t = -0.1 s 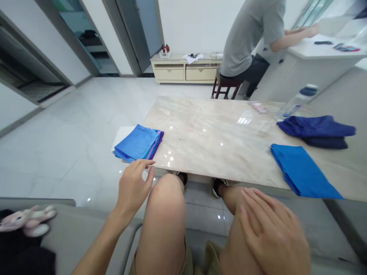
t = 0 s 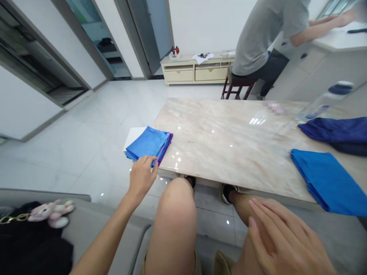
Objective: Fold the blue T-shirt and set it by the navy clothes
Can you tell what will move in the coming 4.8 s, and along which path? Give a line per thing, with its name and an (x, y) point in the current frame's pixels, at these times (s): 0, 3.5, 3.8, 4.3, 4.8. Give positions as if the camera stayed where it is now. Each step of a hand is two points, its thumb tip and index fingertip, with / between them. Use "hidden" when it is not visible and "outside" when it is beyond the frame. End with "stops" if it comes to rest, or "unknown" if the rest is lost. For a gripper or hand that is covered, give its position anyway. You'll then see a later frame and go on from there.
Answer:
blue Yantai marathon T-shirt: (147, 144) (188, 150) (244, 128) (242, 94) (253, 124)
left hand: (155, 163)/(157, 161) (159, 112)/(158, 129) (151, 124)/(132, 121) unknown
right hand: (252, 227)/(244, 208) (255, 116)/(250, 127) outside unknown

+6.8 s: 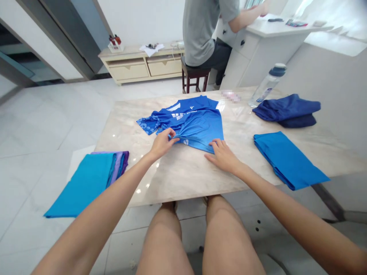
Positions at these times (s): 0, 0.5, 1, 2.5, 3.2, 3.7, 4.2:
blue Yantai marathon T-shirt: (192, 124) (187, 148) (190, 157) (189, 162) (188, 161) (189, 164) (190, 172)
left hand: (178, 140)/(174, 139) (153, 190)/(156, 188) (170, 199)/(173, 177) (147, 234)/(153, 231) (145, 201)/(142, 201) (148, 208)/(147, 208) (154, 234)/(154, 236)
right hand: (205, 155)/(207, 148) (235, 180)/(226, 178) (242, 196)/(233, 196) (249, 216)/(241, 214) (242, 185)/(243, 189) (242, 194)/(242, 193) (239, 220)/(237, 221)

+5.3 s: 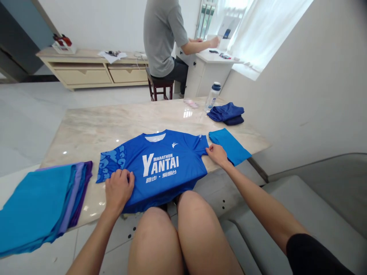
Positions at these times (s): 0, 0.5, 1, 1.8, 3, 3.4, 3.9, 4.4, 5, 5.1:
blue Yantai marathon T-shirt: (162, 170) (163, 172) (163, 173) (165, 175) (167, 175) (169, 173) (167, 170) (165, 170) (163, 172) (163, 172)
left hand: (132, 173)/(130, 178) (130, 179)/(127, 183) (130, 185)/(129, 189) (94, 201)/(92, 208) (122, 173)/(120, 168) (142, 172)/(142, 162) (141, 165)/(140, 154) (141, 163)/(141, 153) stops
right hand: (206, 149)/(208, 151) (201, 152)/(201, 145) (197, 153)/(198, 144) (192, 155)/(194, 146) (192, 154)/(194, 146) (192, 155)/(193, 146) (188, 150)/(189, 141) (204, 144)/(212, 144) (189, 141)/(191, 138) (179, 146)/(181, 141)

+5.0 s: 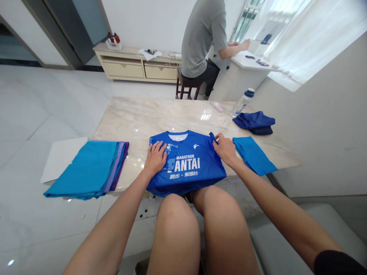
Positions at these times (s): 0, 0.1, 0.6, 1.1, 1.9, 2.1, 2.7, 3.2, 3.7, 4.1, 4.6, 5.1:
blue Yantai marathon T-shirt: (185, 164) (185, 165) (183, 164) (183, 166) (185, 138) (188, 149) (184, 159) (184, 158) (184, 158) (184, 158) (183, 158) (182, 155)
left hand: (165, 152)/(166, 145) (165, 152)/(167, 145) (157, 142)/(154, 135) (159, 147)/(154, 143) (152, 92)/(151, 91) (150, 119)/(149, 121) (150, 179)/(154, 179) (149, 148)/(145, 153) (145, 139)/(144, 139) (167, 185)/(168, 182) (162, 163)/(161, 157) (163, 146)/(160, 138)
right hand: (214, 142)/(216, 139) (204, 144)/(206, 140) (202, 145)/(203, 137) (202, 145)/(206, 142) (212, 100)/(212, 99) (220, 124)/(216, 125) (216, 174)/(212, 170) (213, 176)/(210, 175) (213, 177)/(211, 176) (213, 176)/(209, 177) (211, 161)/(206, 156) (202, 144)/(204, 137)

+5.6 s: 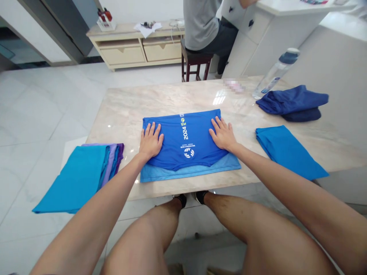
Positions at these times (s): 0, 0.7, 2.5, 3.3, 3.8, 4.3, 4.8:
blue Yantai marathon T-shirt: (186, 145) (187, 146) (194, 158) (181, 160) (179, 160) stops
left hand: (162, 135)/(160, 125) (160, 159)/(154, 146) (234, 175)/(227, 172) (159, 164)/(161, 169) (154, 167)/(157, 166) (164, 170)/(158, 174) (155, 173)/(151, 168)
right hand: (209, 130)/(211, 120) (220, 144)/(223, 134) (238, 135)/(242, 138) (179, 124)/(176, 128) (171, 124)/(167, 129) (177, 135)/(176, 137) (172, 124)/(172, 120)

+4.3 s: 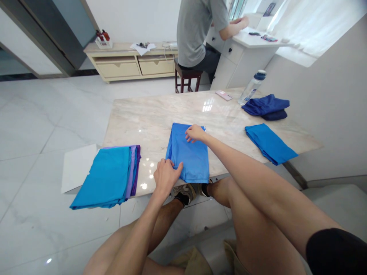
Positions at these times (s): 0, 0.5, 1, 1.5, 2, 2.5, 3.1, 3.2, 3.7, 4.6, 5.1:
blue Yantai marathon T-shirt: (189, 154) (187, 155) (188, 154) (187, 155) (186, 154) (181, 153) (183, 151) (183, 151) (182, 162) (183, 163) (180, 160)
left hand: (179, 163)/(174, 167) (172, 166)/(167, 163) (181, 169)/(179, 167) (169, 171)/(167, 167) (164, 168)/(164, 164) (158, 166)/(157, 164) (163, 161)/(161, 160) (163, 160)/(161, 161) (163, 174)/(159, 176) (172, 190)/(168, 194) (159, 183)/(157, 192)
right hand: (186, 135)/(185, 136) (179, 127)/(178, 124) (179, 126)/(178, 126) (180, 125)/(180, 127) (179, 124)/(178, 124) (175, 136)/(173, 130) (197, 173)/(191, 168) (197, 179)/(194, 173) (207, 184)/(202, 183) (164, 135)/(163, 135) (164, 130)/(163, 130)

